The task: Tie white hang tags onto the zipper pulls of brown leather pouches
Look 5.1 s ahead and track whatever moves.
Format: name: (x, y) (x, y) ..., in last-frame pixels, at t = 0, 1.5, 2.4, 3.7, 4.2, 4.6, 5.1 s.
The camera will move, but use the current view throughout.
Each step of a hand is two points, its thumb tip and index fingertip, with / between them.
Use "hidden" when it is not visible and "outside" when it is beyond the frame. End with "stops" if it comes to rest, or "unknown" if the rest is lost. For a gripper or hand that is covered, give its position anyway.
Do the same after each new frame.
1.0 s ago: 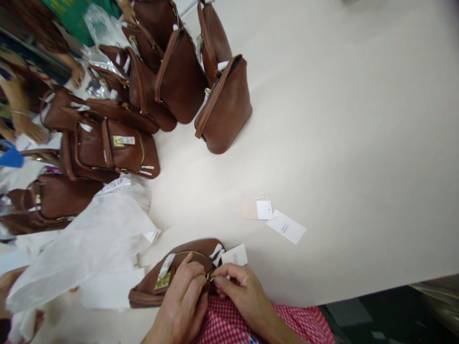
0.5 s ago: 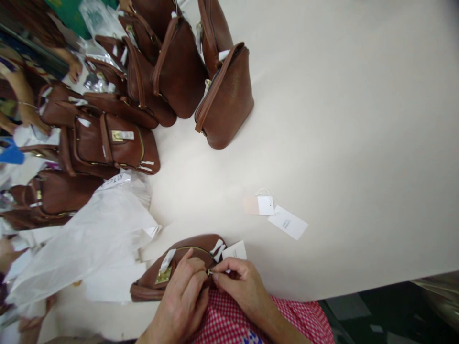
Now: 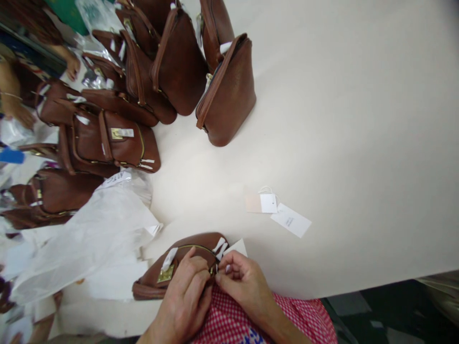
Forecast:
brown leather pouch: (181, 267) (178, 271) (173, 261) hidden hidden hidden (122, 301)
left hand: (203, 281)/(215, 283) (194, 280)/(210, 277) (188, 252)/(192, 244) unknown
right hand: (218, 279)/(219, 275) (220, 286)/(218, 290) (259, 230)/(252, 229) unknown

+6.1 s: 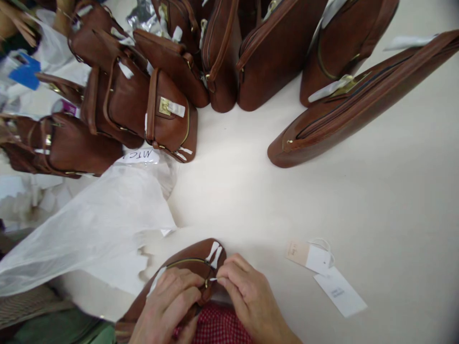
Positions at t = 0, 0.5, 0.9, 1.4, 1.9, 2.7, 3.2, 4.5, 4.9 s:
brown leather pouch: (176, 285) (175, 280) (173, 279) (171, 279) (170, 285) (170, 290) (167, 293) (167, 297) (173, 292)
white hang tag with string: hidden (238, 256) (235, 255) (232, 253) (229, 262) (231, 267) (231, 270) (236, 274) (243, 278)
left hand: (190, 305)/(207, 301) (190, 302)/(202, 298) (192, 308)/(203, 297) (193, 324)/(203, 300) (207, 333)/(210, 294) (195, 321)/(209, 308) (199, 313)/(203, 317) (199, 320)/(203, 324) (198, 306)/(210, 310)
right hand: (223, 275)/(219, 292) (215, 282)/(212, 297) (213, 286)/(211, 285) (212, 280)/(206, 289) (211, 290)/(208, 299) (214, 294)/(211, 303) (207, 304)/(207, 306) (217, 299)/(210, 308) (223, 297)/(221, 312)

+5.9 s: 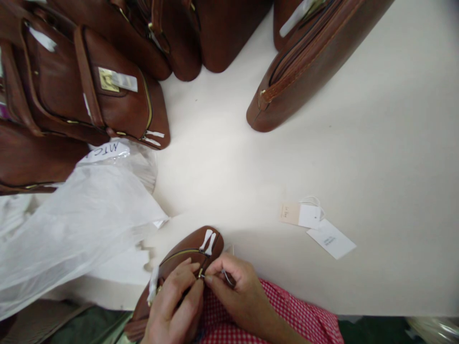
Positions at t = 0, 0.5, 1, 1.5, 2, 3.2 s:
brown leather pouch: (178, 281) (176, 279) (167, 278) (161, 286) (162, 295) (150, 320)
left hand: (192, 291)/(203, 284) (194, 292)/(205, 288) (183, 299)/(193, 294) (178, 289)/(192, 282) (195, 297)/(197, 310) outside
right hand: (210, 277)/(209, 285) (204, 279)/(202, 272) (203, 281)/(200, 273) (203, 296)/(201, 295) (201, 313)/(203, 305) outside/(198, 343)

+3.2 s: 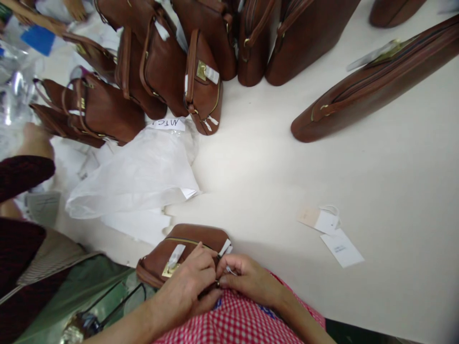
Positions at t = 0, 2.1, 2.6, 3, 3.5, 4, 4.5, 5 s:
brown leather pouch: (184, 256) hidden hidden hidden (174, 259) (173, 250) (173, 248) (175, 255)

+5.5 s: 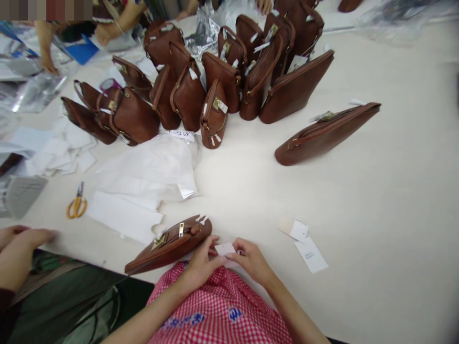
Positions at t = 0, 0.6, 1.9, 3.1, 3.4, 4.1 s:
white hang tag with string: (225, 251) (254, 306) (250, 285) (239, 282) (239, 286) (241, 292)
left hand: (224, 258)/(221, 245) (265, 291)/(257, 286) (249, 282)/(246, 293) (238, 273)/(232, 271) (244, 285)/(249, 280) (237, 297)/(229, 301)
right hand: (227, 256)/(232, 257) (292, 232)/(287, 241) (254, 272)/(252, 284) (253, 279)/(256, 296) (251, 280)/(251, 294) (245, 289)/(240, 275)

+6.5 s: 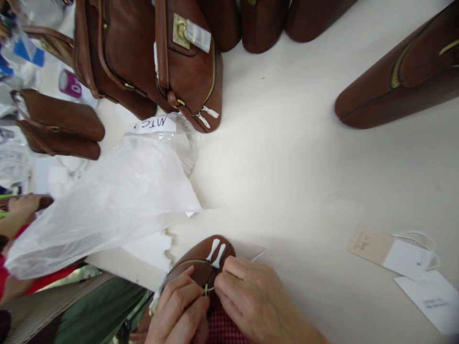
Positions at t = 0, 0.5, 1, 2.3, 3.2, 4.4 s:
brown leather pouch: (192, 283) (192, 284) (189, 287) (164, 328) outside outside
white hang tag with string: (256, 257) (242, 261) (233, 262) (222, 292) (209, 300) outside
left hand: (201, 305)/(211, 307) (202, 309)/(211, 311) (177, 301)/(186, 300) (198, 330)/(187, 343) outside outside
right hand: (220, 282)/(226, 301) (212, 310)/(210, 309) (202, 316)/(196, 320) outside outside outside

